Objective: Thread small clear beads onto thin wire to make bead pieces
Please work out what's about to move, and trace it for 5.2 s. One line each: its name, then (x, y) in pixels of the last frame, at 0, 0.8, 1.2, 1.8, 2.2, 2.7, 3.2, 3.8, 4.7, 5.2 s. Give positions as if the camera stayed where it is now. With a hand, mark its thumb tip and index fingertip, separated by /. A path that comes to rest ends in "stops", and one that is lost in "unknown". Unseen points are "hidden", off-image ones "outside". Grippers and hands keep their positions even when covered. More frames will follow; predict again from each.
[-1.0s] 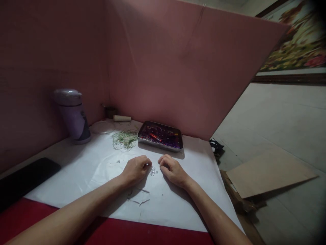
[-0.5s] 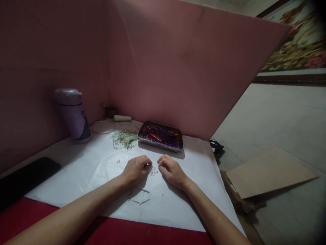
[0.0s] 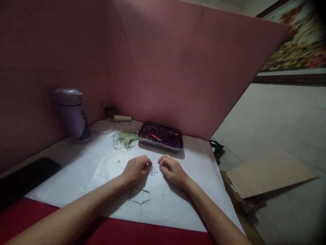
left hand: (147, 166)/(152, 167) (147, 165)/(152, 167) (147, 166)/(152, 167) (151, 164)/(154, 164) (151, 166)/(155, 167) (152, 164)/(153, 165) (152, 169)/(151, 168) (154, 167)/(152, 168) stops
right hand: (164, 167)/(162, 170) (164, 167)/(162, 170) (162, 167)/(160, 170) (163, 166)/(162, 168) (164, 166)/(163, 168) (163, 165)/(162, 167) (161, 169)/(159, 173) stops

